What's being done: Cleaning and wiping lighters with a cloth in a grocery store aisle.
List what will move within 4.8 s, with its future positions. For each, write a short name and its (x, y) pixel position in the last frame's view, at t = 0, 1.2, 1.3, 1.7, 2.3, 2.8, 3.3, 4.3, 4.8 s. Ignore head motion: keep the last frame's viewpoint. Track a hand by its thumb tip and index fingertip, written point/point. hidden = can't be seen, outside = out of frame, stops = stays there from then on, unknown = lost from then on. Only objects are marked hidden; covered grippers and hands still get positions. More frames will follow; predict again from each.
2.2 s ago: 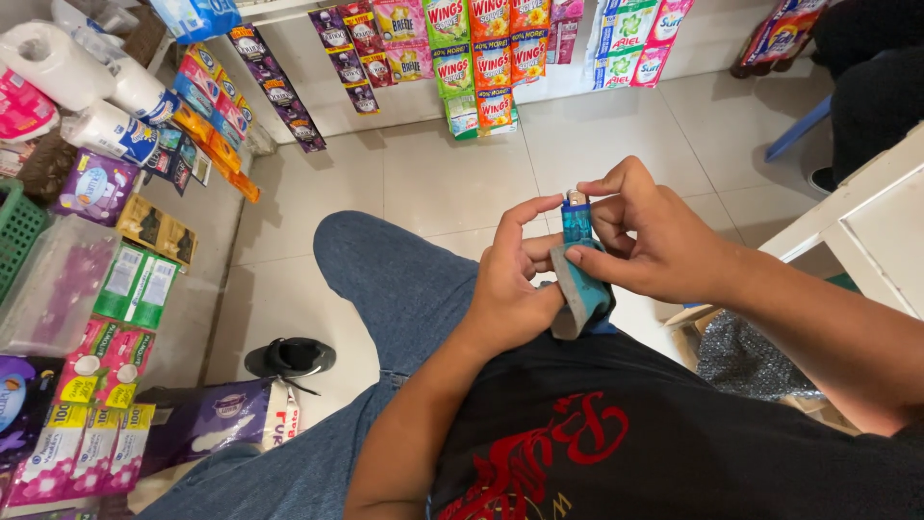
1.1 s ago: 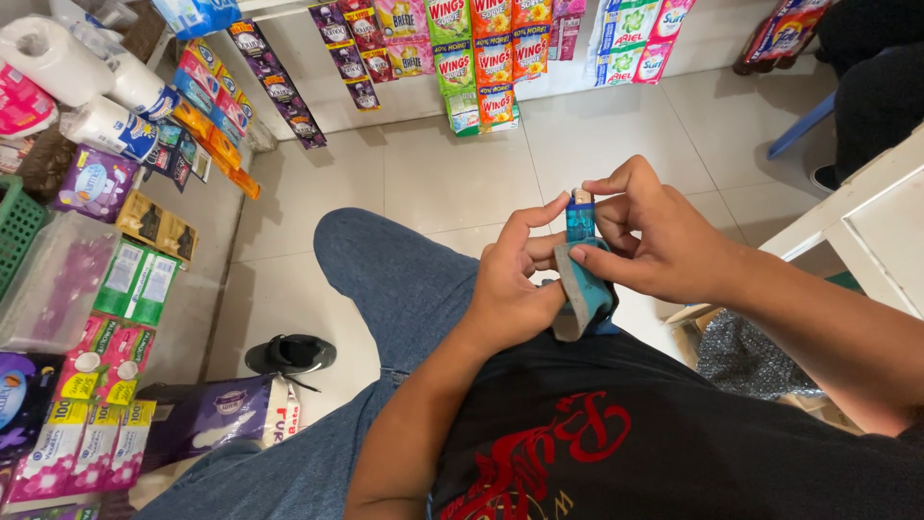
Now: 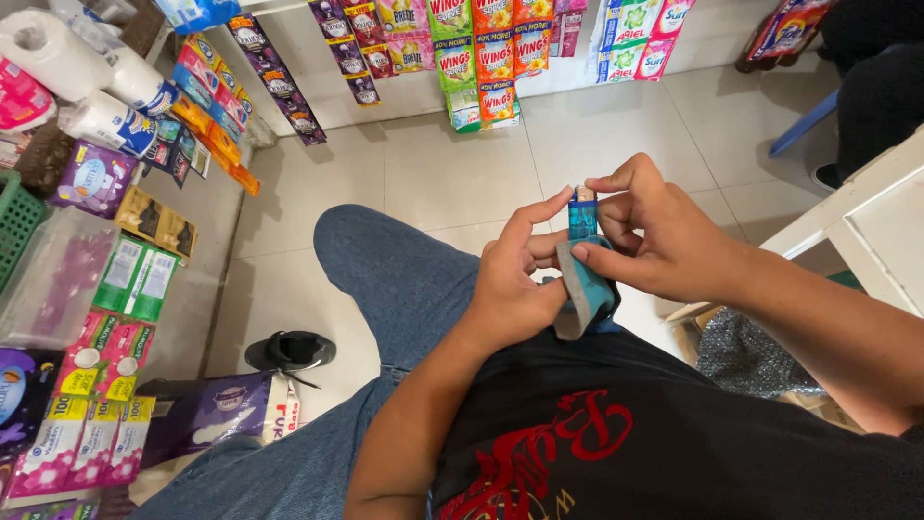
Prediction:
blue lighter: (582, 222) (581, 224) (581, 224) (585, 214) (586, 204) (583, 218) (581, 228) (585, 223) (585, 212)
teal cloth with gray edge: (586, 289) (587, 292) (587, 291) (587, 278) (586, 269) (591, 283) (586, 295) (584, 288) (589, 275)
right hand: (583, 254)/(602, 198) (581, 262)/(602, 200) (581, 262)/(606, 202) (592, 233)/(606, 194) (593, 223)/(607, 193) (595, 240)/(600, 195) (580, 280)/(593, 197) (579, 260)/(599, 197) (596, 226)/(604, 197)

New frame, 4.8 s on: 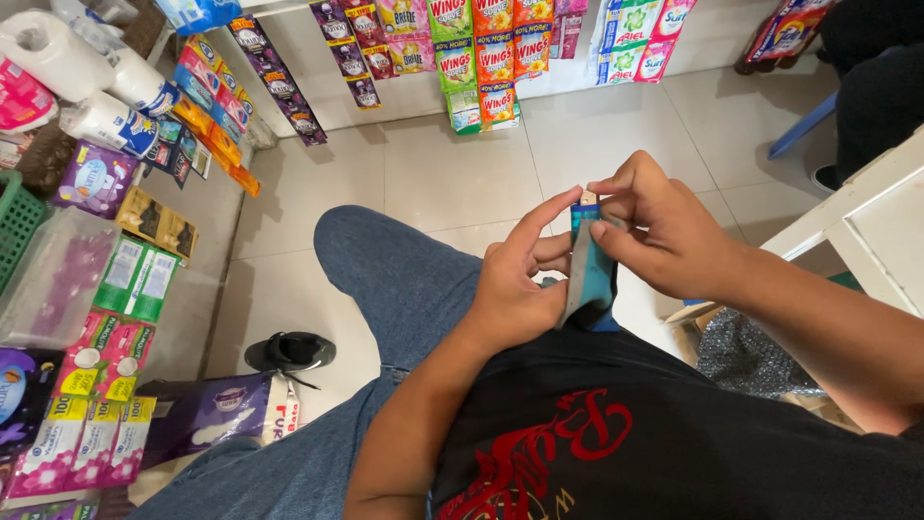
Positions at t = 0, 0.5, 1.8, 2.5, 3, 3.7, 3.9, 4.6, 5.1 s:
blue lighter: (585, 211) (586, 216) (582, 213) (577, 194) stops
left hand: (583, 278)/(574, 187) (580, 275)/(576, 187) (577, 277)/(582, 237) (581, 270)/(573, 201) (578, 272)/(573, 200) (583, 272)/(571, 200) (578, 274)/(571, 200) (577, 271)/(569, 198) (571, 269)/(580, 206)
right hand: (596, 225)/(604, 196) (586, 240)/(605, 199) (584, 278)/(592, 198) (579, 231)/(599, 191) (579, 235)/(601, 192) (576, 260)/(594, 193) (577, 246)/(600, 193) (573, 242)/(595, 190) (567, 254)/(601, 192)

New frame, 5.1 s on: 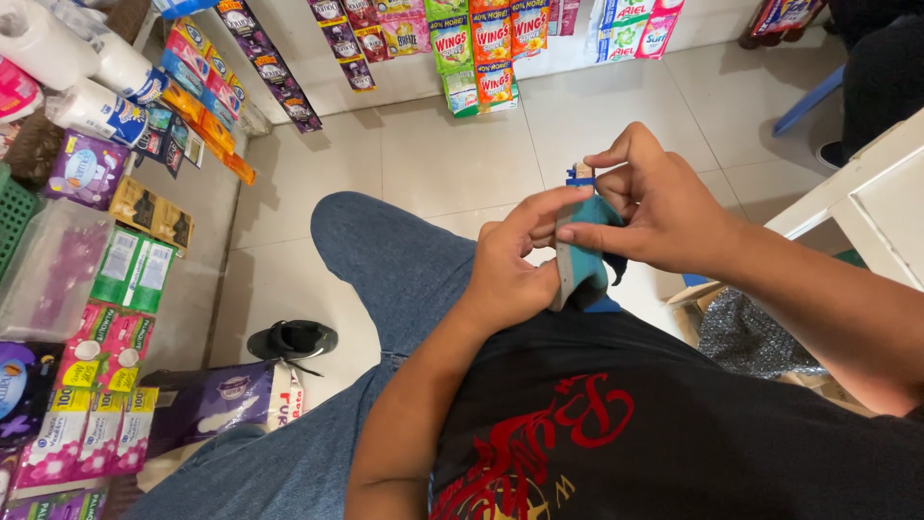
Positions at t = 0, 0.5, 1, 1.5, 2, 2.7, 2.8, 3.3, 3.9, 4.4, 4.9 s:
teal cloth with gray edge: (586, 257) (586, 259) (586, 252) (581, 260) (580, 262) (593, 255) (594, 254) (586, 256) (594, 257) (604, 250) (602, 247)
left hand: (573, 252)/(582, 186) (577, 256)/(592, 212) (583, 264)/(580, 181) (573, 250)/(556, 158) (563, 238)/(564, 167) (558, 275)/(567, 171) (565, 271)/(568, 169) (573, 276)/(566, 173) (580, 287)/(578, 191) (585, 279)/(580, 187) (582, 285)/(566, 188)
right hand: (569, 236)/(603, 172) (579, 252)/(594, 176) (581, 254)/(588, 180) (586, 254)/(586, 183) (583, 256)/(587, 188) (594, 250)/(588, 179) (594, 249)/(587, 179) (593, 249)/(582, 180) (594, 244)/(586, 193) (601, 221)/(606, 195) (600, 214)/(614, 202)

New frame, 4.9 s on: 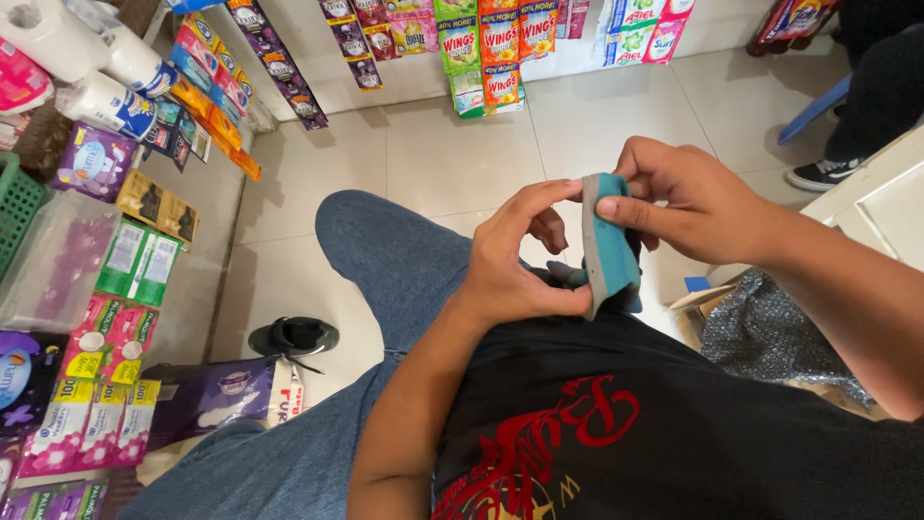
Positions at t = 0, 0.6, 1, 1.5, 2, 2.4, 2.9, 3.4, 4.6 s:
teal cloth with gray edge: (609, 247) (591, 243) (581, 221) (592, 226) (596, 232) (594, 228) (602, 239) (590, 255) (585, 273)
left hand: (589, 284)/(575, 187) (574, 273)/(555, 174) (557, 259)/(531, 141) (576, 266)/(550, 157) (581, 271)/(553, 171) (578, 267)/(545, 175) (584, 279)/(554, 177) (581, 279)/(545, 178) (573, 286)/(550, 183)
right hand: (608, 213)/(622, 202) (586, 213)/(605, 189) (574, 182)/(601, 172) (590, 193)/(607, 170) (593, 221)/(606, 183) (595, 220)/(605, 179) (595, 210)/(613, 193) (587, 228)/(602, 197) (589, 238)/(593, 196)

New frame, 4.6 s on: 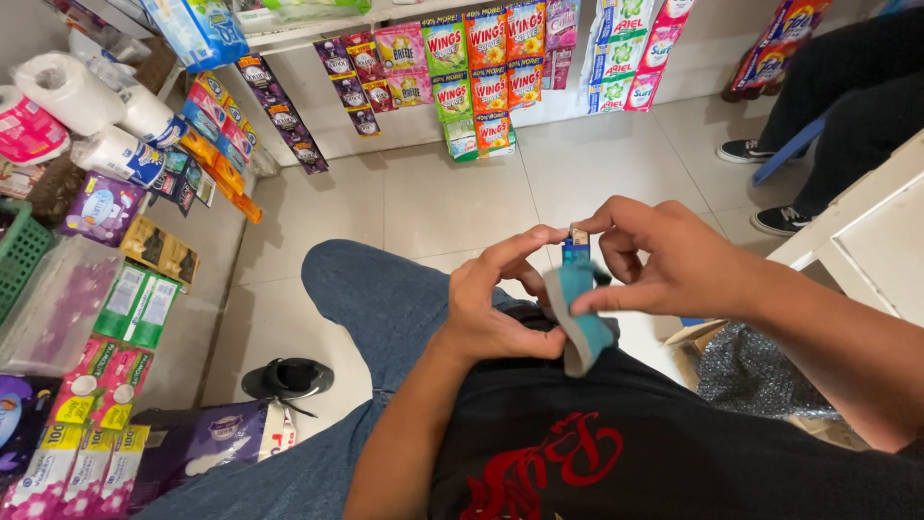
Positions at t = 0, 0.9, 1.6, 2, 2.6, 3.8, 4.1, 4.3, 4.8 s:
blue lighter: (576, 251) hidden hidden hidden hidden hidden (578, 228) stops
teal cloth with gray edge: (580, 316) (593, 285) (593, 286) (592, 290) (585, 290) (590, 287) (581, 298) (579, 301) (585, 291)
right hand: (583, 283)/(585, 243) (587, 267)/(586, 238) (587, 260)/(585, 239) (585, 259)/(590, 240) (584, 272)/(577, 230) (585, 263)/(581, 228) (581, 286)/(574, 224) (580, 277)/(573, 223) (582, 277)/(574, 222)

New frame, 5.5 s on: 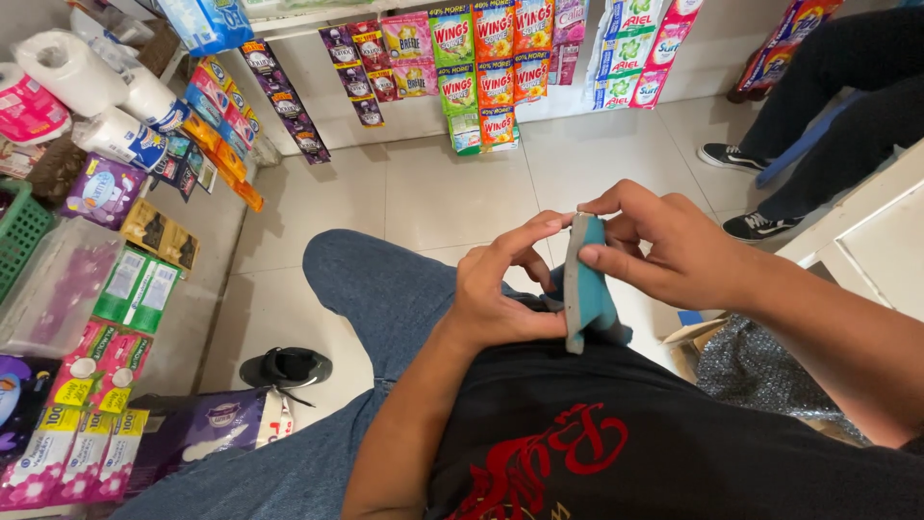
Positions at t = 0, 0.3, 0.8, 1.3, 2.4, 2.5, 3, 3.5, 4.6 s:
blue lighter: (581, 220) (581, 218) (582, 222) (594, 227) hidden hidden hidden (567, 239) (571, 225)
teal cloth with gray edge: (589, 286) (587, 288) (587, 292) (594, 291) (593, 272) (593, 272) (593, 274) (580, 310) (569, 296)
left hand: (576, 311)/(553, 224) (576, 308)/(554, 223) (572, 308)/(551, 224) (576, 317)/(561, 230) (581, 305)/(558, 221) (582, 306)/(558, 224) (582, 310)/(554, 221) (566, 299)/(540, 214) (582, 294)/(560, 202)
right hand: (589, 267)/(584, 214) (589, 273)/(583, 215) (588, 270)/(581, 214) (599, 274)/(595, 235) (595, 227)/(596, 249) (594, 228)/(596, 248) (589, 230)/(592, 252) (585, 298)/(566, 281) (582, 279)/(564, 282)

